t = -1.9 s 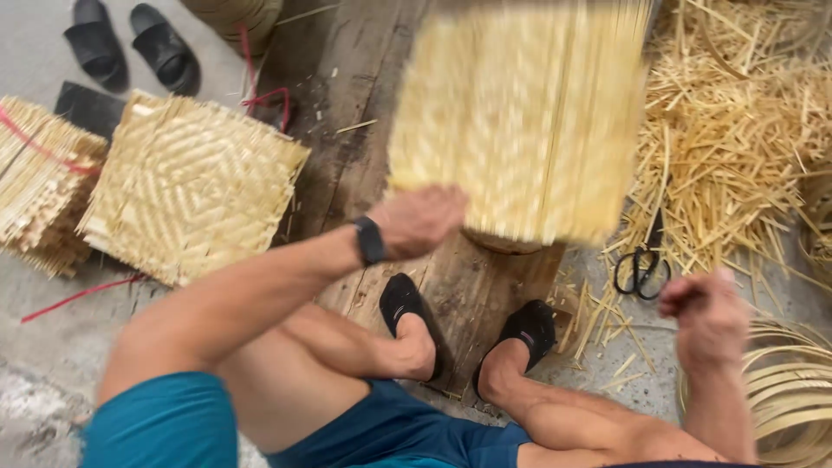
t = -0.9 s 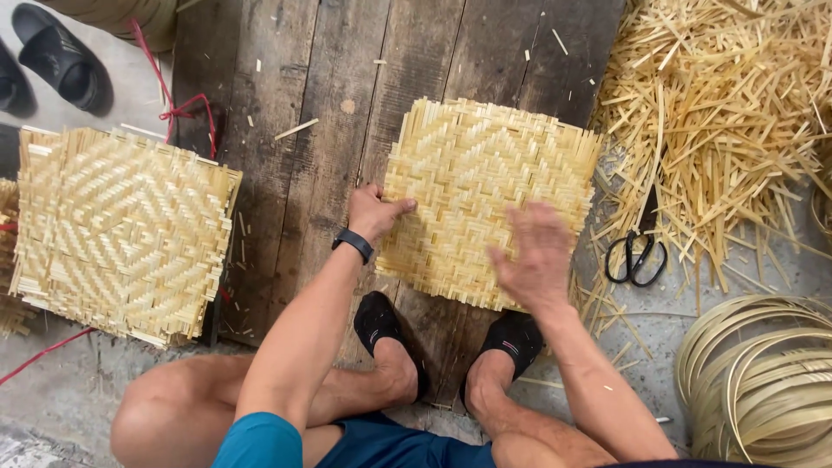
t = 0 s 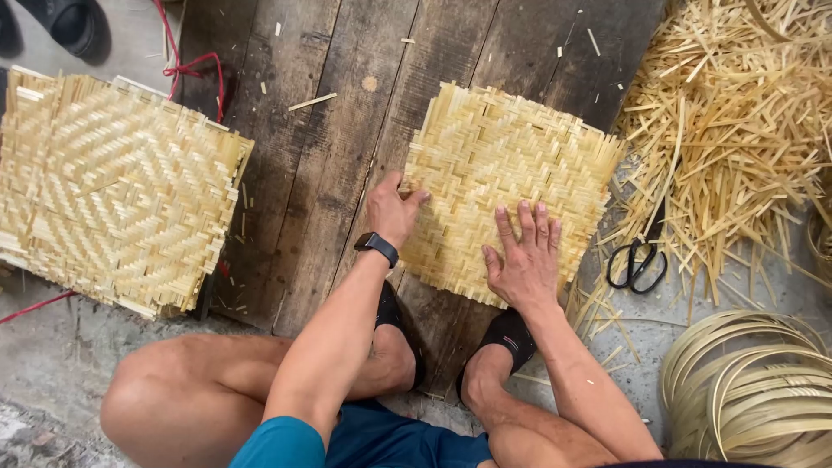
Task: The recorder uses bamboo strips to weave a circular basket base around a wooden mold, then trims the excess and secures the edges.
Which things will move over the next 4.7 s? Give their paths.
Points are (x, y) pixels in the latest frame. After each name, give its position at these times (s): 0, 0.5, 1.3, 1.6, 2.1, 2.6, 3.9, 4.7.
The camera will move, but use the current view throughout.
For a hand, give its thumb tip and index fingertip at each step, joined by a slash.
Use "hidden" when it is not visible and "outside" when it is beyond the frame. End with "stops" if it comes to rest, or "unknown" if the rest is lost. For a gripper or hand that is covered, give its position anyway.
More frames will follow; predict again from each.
thin bamboo hoop: hidden hidden outside outside outside outside (638, 331) (576, 399)
left hand: (425, 192)/(404, 192) (465, 253)/(485, 202) (492, 280)/(499, 219) (498, 275)/(500, 214) (494, 276)/(496, 212) (497, 278)/(495, 210) (464, 237)/(501, 249) (497, 284)/(497, 316)
right hand: (487, 251)/(501, 209) (503, 245)/(511, 211) outside outside outside outside outside/(817, 334) (575, 305)/(645, 319)

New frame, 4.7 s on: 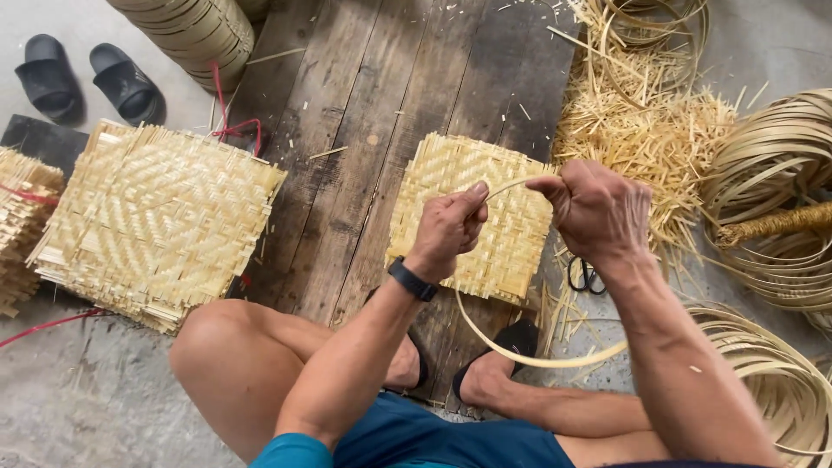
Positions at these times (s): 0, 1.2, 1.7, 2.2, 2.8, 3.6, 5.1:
woven bamboo mat (basket base): (478, 218) (478, 218) (478, 218) (478, 218) (478, 218) (478, 218) (462, 237)
thin bamboo hoop: (546, 270) (515, 174) (504, 215) (472, 202) (467, 220) (466, 227) (461, 240)
left hand: (481, 193)/(484, 223) (388, 151)/(414, 161) (387, 184)/(405, 210) (376, 196)/(384, 185) (402, 213)/(396, 210) (400, 220)/(396, 218) (466, 172)/(457, 185)
right hand: (530, 196)/(576, 211) (634, 203)/(602, 202) (620, 181)/(605, 208) (546, 218)/(552, 211) (528, 241)/(537, 233) (526, 246)/(531, 239) (510, 174)/(503, 185)

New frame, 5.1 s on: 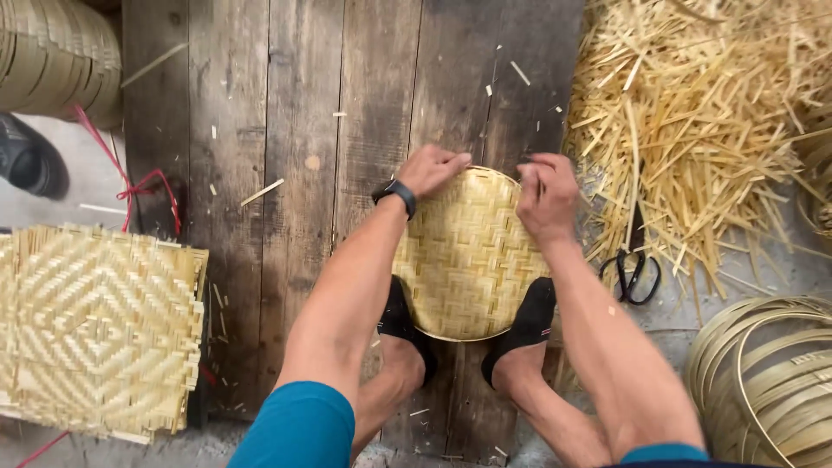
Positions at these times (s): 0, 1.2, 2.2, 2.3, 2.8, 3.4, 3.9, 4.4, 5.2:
woven bamboo mat (basket base): (471, 254) (474, 267) (474, 267) (485, 265) (474, 263) (483, 280) (486, 283) (486, 289) (483, 280)
thin bamboo hoop: (471, 254) (474, 269) (474, 269) (485, 266) (474, 264) (483, 281) (486, 282) (485, 289) (483, 280)
round wooden mold: hidden hidden (481, 263) (476, 260) (466, 257) (473, 272) (475, 274) (473, 280) (471, 271)
black scissors: (633, 257) (633, 257) (633, 257) (633, 257) (599, 272) (577, 274) (582, 271) (586, 268) (572, 260)
left hand: (467, 160)/(459, 174) (354, 230)/(348, 223) (424, 221)/(383, 200) (486, 254)/(441, 212) (495, 239)/(464, 202) (520, 305)/(464, 245) (507, 320)/(478, 244) (477, 335)/(499, 256) (519, 320)/(510, 252)
right hand: (529, 166)/(521, 175) (572, 299)/(572, 299) (594, 265)/(589, 258) (610, 263)/(621, 257) (580, 290)/(581, 279) (568, 296)/(598, 293) (585, 277)/(598, 277) (589, 279)/(605, 285) (579, 273)/(599, 259)

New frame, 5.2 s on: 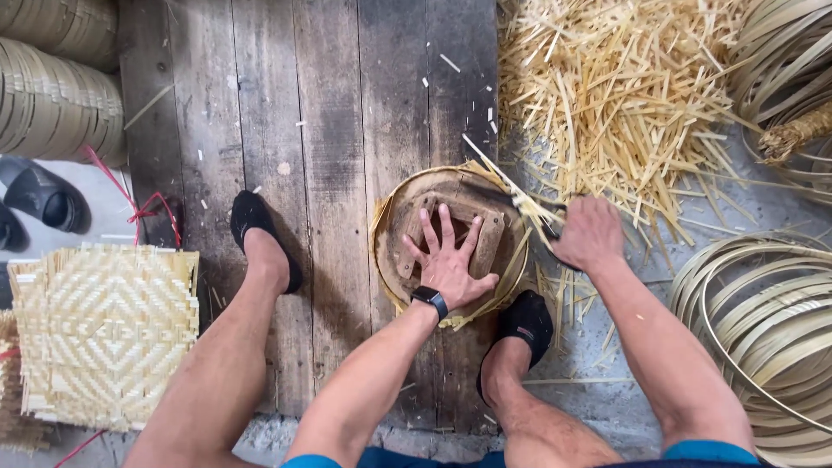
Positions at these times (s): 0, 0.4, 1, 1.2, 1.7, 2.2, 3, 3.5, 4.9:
woven bamboo mat (basket base): (450, 244) (446, 249) (443, 249) stops
thin bamboo hoop: (450, 244) (446, 249) (444, 249) (444, 250) stops
round wooden mold: (450, 243) (445, 247) (444, 248) (445, 249) (438, 249) stops
black scissors: (536, 216) (552, 223) (547, 217) (525, 209) (524, 219) (527, 217) (508, 207) (512, 214) (544, 225)
left hand: (495, 283)/(477, 218) (469, 304)/(486, 239) (446, 313)/(487, 257) (443, 315)/(486, 258) (497, 280)/(459, 234) (477, 287)/(447, 236) (460, 310)/(456, 252) (436, 307)/(459, 267) (442, 316)/(471, 252)
right hand: (562, 235)/(581, 218) (566, 249)/(590, 234) (565, 237)/(586, 228) (540, 236)/(563, 219) (531, 246)/(567, 225) (544, 245)/(573, 223) (531, 225)/(552, 223) (534, 239)/(563, 221) (561, 243)/(583, 242)

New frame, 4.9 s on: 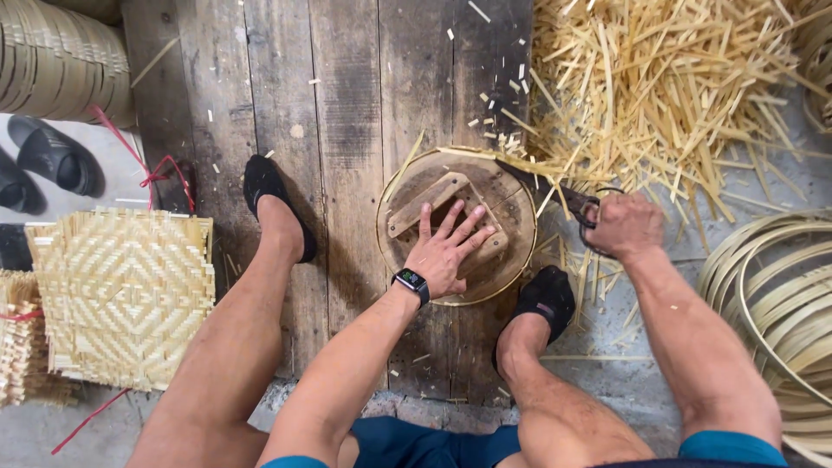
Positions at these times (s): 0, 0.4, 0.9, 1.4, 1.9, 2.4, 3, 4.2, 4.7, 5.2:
woven bamboo mat (basket base): (456, 226) (456, 232) (457, 236) (467, 241) (466, 237) (458, 239) (463, 213) (431, 212) (422, 211) (317, 64)
thin bamboo hoop: (456, 226) (456, 232) (457, 236) (467, 241) (466, 237) (458, 239) (463, 213) (431, 212) (422, 211) (317, 64)
round wooden mold: (456, 226) (456, 232) (457, 236) (470, 238) (470, 234) (455, 242) (458, 219) (555, 247) (604, 226) (586, 223)
black scissors: (569, 199) (552, 193) (612, 174) (607, 197) stops
left hand: (460, 292)/(492, 227) (446, 289)/(492, 244) (449, 294)/(495, 253) (486, 155)/(471, 165) (489, 157)/(476, 161) (385, 213)/(382, 210) (429, 287)/(417, 283) (353, 224)/(346, 221) (499, 238)/(487, 209) (338, 159)/(345, 132)
right hand: (588, 217)/(611, 217) (581, 213)/(602, 208) (617, 207)/(647, 222) (535, 235)/(538, 232) (538, 233)/(543, 233) (531, 257)/(535, 256) (525, 262)/(530, 263) (643, 263)/(638, 266) (587, 238)/(622, 220) (561, 286)/(577, 269)

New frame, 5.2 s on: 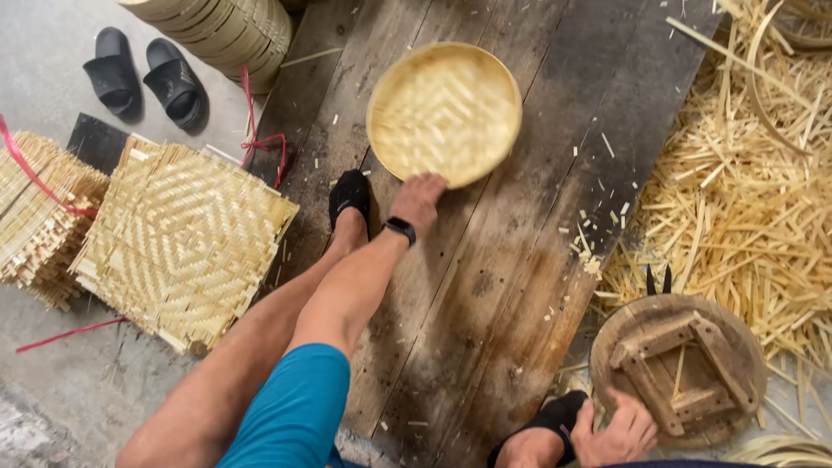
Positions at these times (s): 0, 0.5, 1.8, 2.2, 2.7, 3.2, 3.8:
woven bamboo mat (basket base): (443, 116) (409, 69) (421, 70) stops
thin bamboo hoop: (443, 116) (409, 69) (421, 70) stops
round wooden mold: (677, 371) (667, 354) (517, 307) (515, 290) stops
square woven bamboo mat: (183, 242) (183, 242) (192, 264) (187, 256) (545, 303) (533, 288) (568, 301)
left hand: (426, 200)/(442, 180) (400, 154)/(416, 124) (299, 252)/(264, 214) (214, 260)/(213, 273) (485, 376)/(503, 348) (456, 269)/(436, 268) (494, 317)/(491, 316)
right hand: (588, 403)/(609, 394) (642, 377)/(693, 367) (577, 365)/(580, 372) (624, 346)/(631, 345) (661, 341)/(617, 311) (585, 329)/(608, 334) (513, 340)/(530, 304)

